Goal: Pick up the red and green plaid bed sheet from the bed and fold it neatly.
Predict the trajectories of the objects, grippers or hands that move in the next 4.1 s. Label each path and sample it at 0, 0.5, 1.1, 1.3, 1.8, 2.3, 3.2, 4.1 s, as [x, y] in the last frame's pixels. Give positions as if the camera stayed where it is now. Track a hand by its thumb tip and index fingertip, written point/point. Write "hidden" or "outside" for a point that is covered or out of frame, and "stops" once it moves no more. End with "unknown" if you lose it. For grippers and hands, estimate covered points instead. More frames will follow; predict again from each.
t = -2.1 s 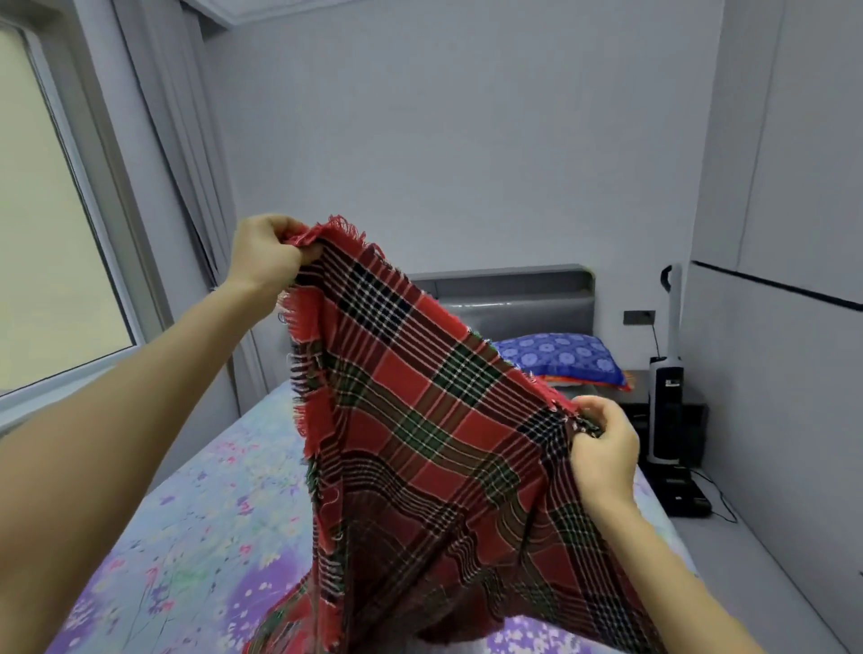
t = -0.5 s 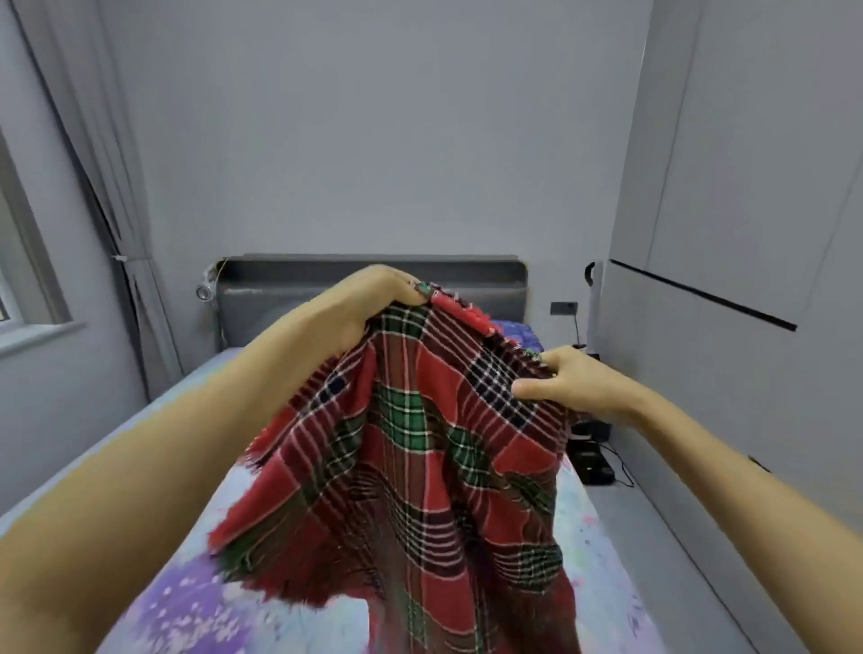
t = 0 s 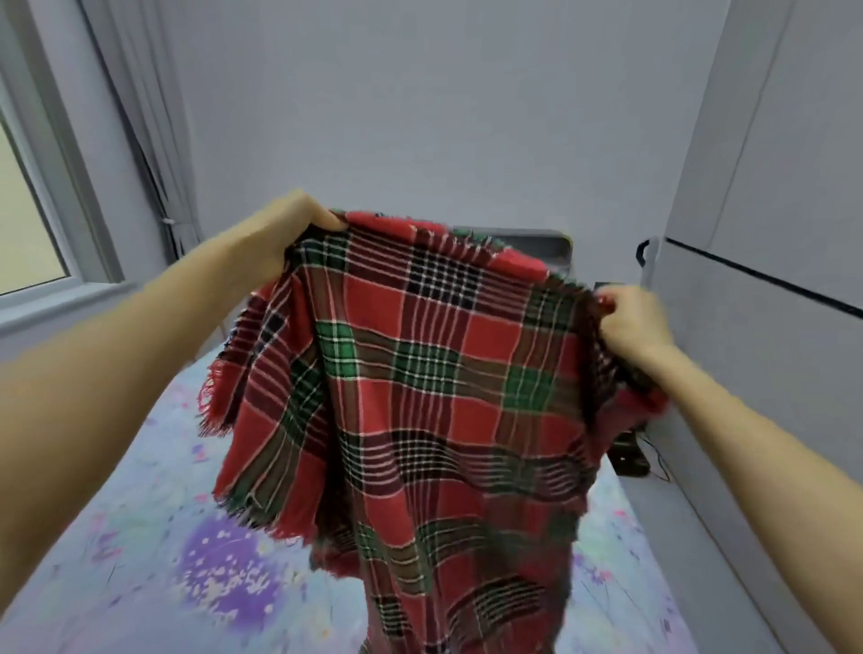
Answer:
red and green plaid bed sheet: [431, 418] [449, 421] [466, 143] [455, 190] [408, 441] [397, 582] [365, 608] [327, 588]
right hand: [614, 315]/[589, 316] [534, 306]/[537, 299] outside [579, 6]/[586, 1] [516, 447]/[530, 445] outside outside outside

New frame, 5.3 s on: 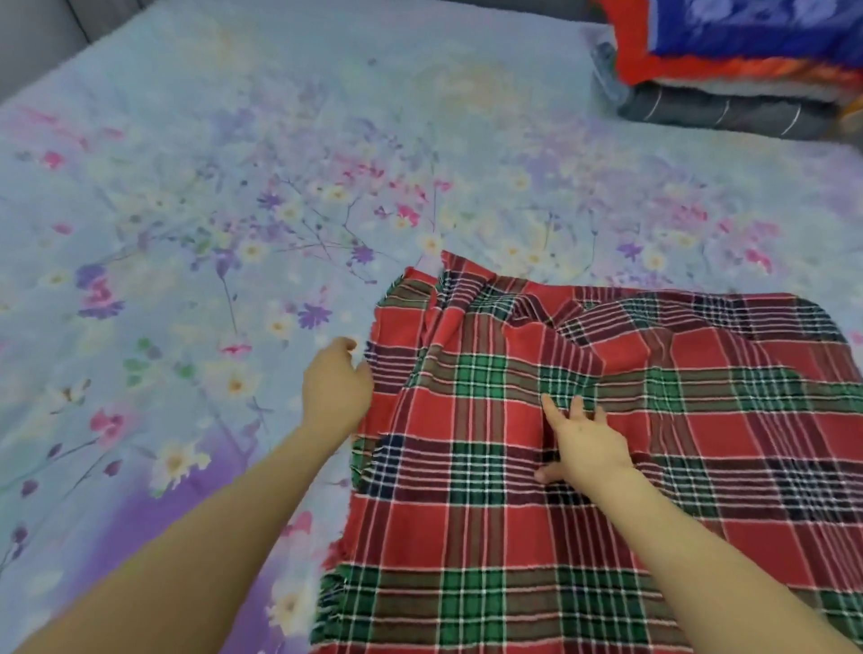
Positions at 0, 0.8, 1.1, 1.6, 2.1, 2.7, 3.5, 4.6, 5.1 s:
red and green plaid bed sheet: [593, 499] [595, 453] [588, 452] [520, 401] [541, 439] [559, 426] [548, 419] [559, 436] [607, 435]
left hand: [360, 356]/[349, 337] [399, 247]/[386, 250] [431, 222]/[409, 219] [389, 164]/[378, 160] [359, 225]/[359, 223] [384, 292]/[350, 279] [373, 304]/[360, 306] [608, 340]/[605, 305] [594, 340]/[577, 310]
right hand: [532, 474]/[544, 390] [543, 403]/[542, 370] [526, 254]/[519, 237] [437, 123]/[420, 122] [477, 265]/[455, 225] [615, 313]/[610, 293] [634, 304]/[628, 303] [718, 342]/[718, 333] [756, 324]/[751, 297]

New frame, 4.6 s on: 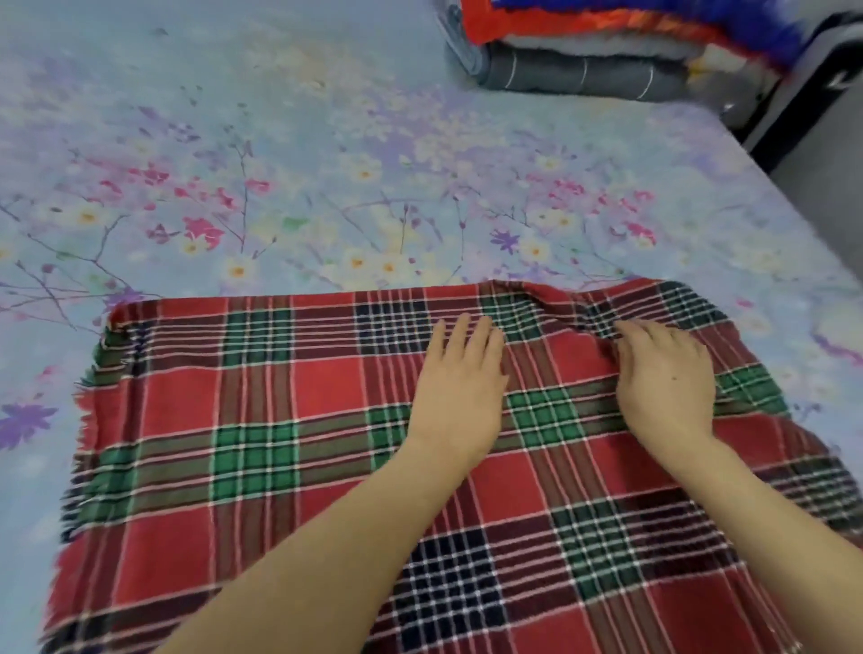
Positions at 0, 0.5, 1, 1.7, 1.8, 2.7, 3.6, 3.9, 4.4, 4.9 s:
red and green plaid bed sheet: [458, 506] [519, 482] [564, 472] [508, 457] [504, 459] [521, 578] outside outside outside outside
left hand: [499, 366]/[489, 317] [487, 362]/[462, 323] [482, 367]/[456, 329] [480, 366]/[455, 329] [477, 367]/[454, 329] [493, 373]/[472, 331] unknown
right hand: [629, 342]/[626, 328] [664, 305]/[653, 273] [820, 228]/[814, 232] [710, 275]/[718, 282] [702, 278]/[710, 271] [716, 538]/[730, 481] unknown

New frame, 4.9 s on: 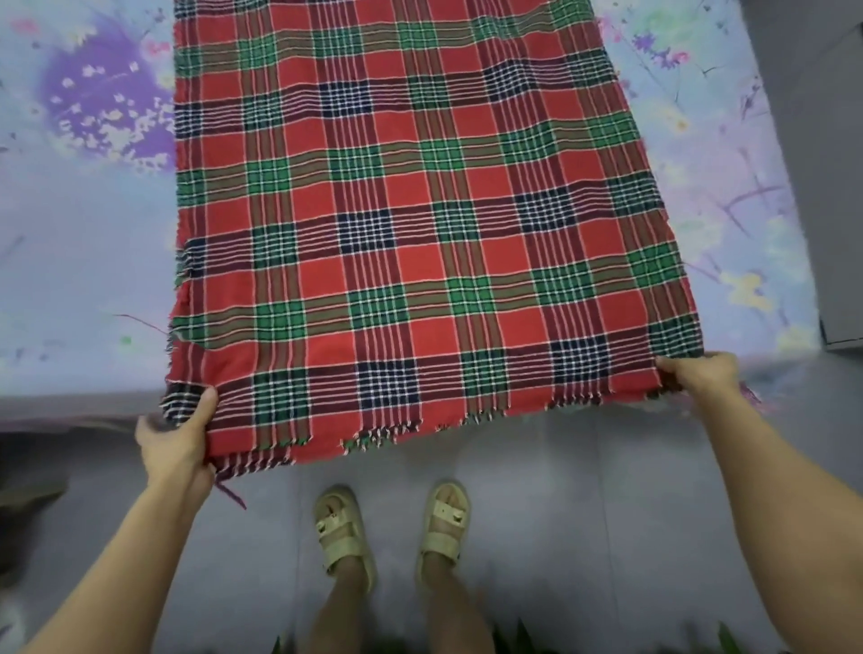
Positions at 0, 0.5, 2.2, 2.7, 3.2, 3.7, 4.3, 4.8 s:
red and green plaid bed sheet: [418, 189] [415, 171] [339, 71] [367, 105] [383, 124] [377, 169] [301, 42] [291, 108]
left hand: [218, 388]/[187, 403] [215, 408]/[216, 404] outside unknown
right hand: [651, 360]/[678, 370] [686, 369]/[697, 360] outside unknown

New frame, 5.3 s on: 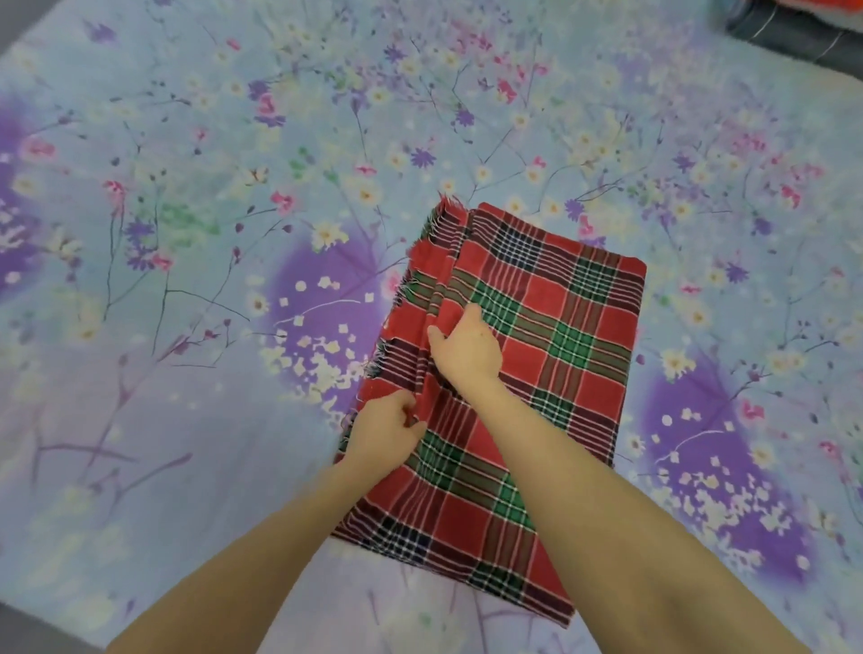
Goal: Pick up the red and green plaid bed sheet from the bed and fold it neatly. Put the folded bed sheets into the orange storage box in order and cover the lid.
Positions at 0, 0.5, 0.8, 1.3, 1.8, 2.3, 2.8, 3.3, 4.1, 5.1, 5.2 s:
red and green plaid bed sheet: [499, 398] [474, 376] [470, 375] [480, 372] [515, 446] outside [488, 573] [467, 505] [473, 510] stops
left hand: [423, 416]/[412, 408] [384, 402]/[377, 398] [347, 446]/[333, 448] [331, 490]/[309, 520] [323, 554]/[314, 558] outside [360, 423]/[357, 409] [402, 399]/[362, 381] [199, 537]/[198, 543] outside outside
right hand: [433, 323]/[467, 310] [455, 261]/[462, 252] [398, 287]/[421, 253] [526, 517]/[573, 506] [590, 618]/[597, 620] outside [661, 497]/[648, 534] [594, 474]/[605, 490] [375, 543]/[388, 521] outside outside

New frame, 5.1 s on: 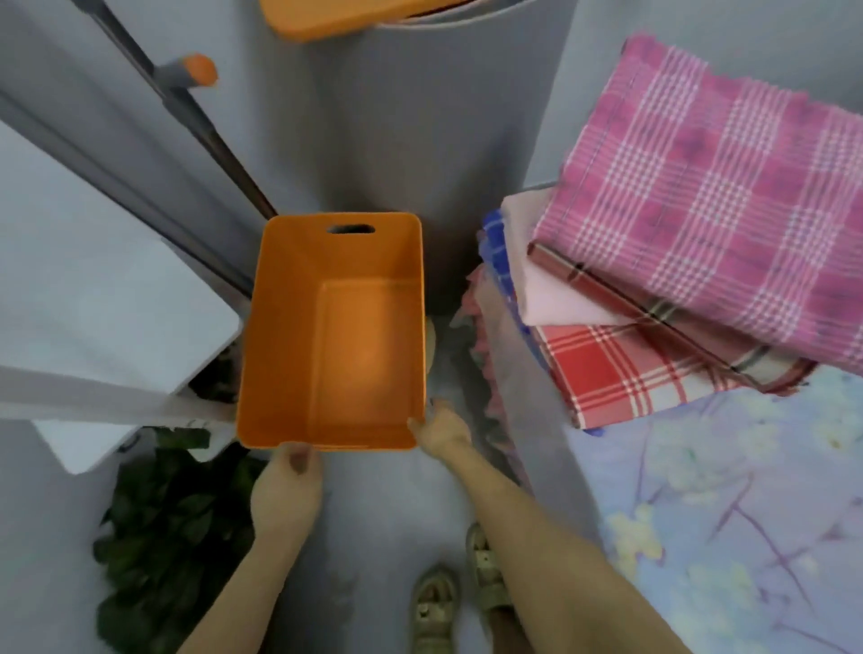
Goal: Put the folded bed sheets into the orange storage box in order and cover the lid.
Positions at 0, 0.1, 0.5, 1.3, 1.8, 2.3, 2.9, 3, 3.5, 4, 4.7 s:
orange storage box: [337, 334] [336, 336] [337, 425] hidden hidden outside outside stops
left hand: [315, 447]/[318, 459] [310, 458]/[312, 468] [251, 518]/[240, 503] unknown
right hand: [412, 413]/[429, 405] [416, 413]/[422, 408] [456, 486]/[443, 497] unknown

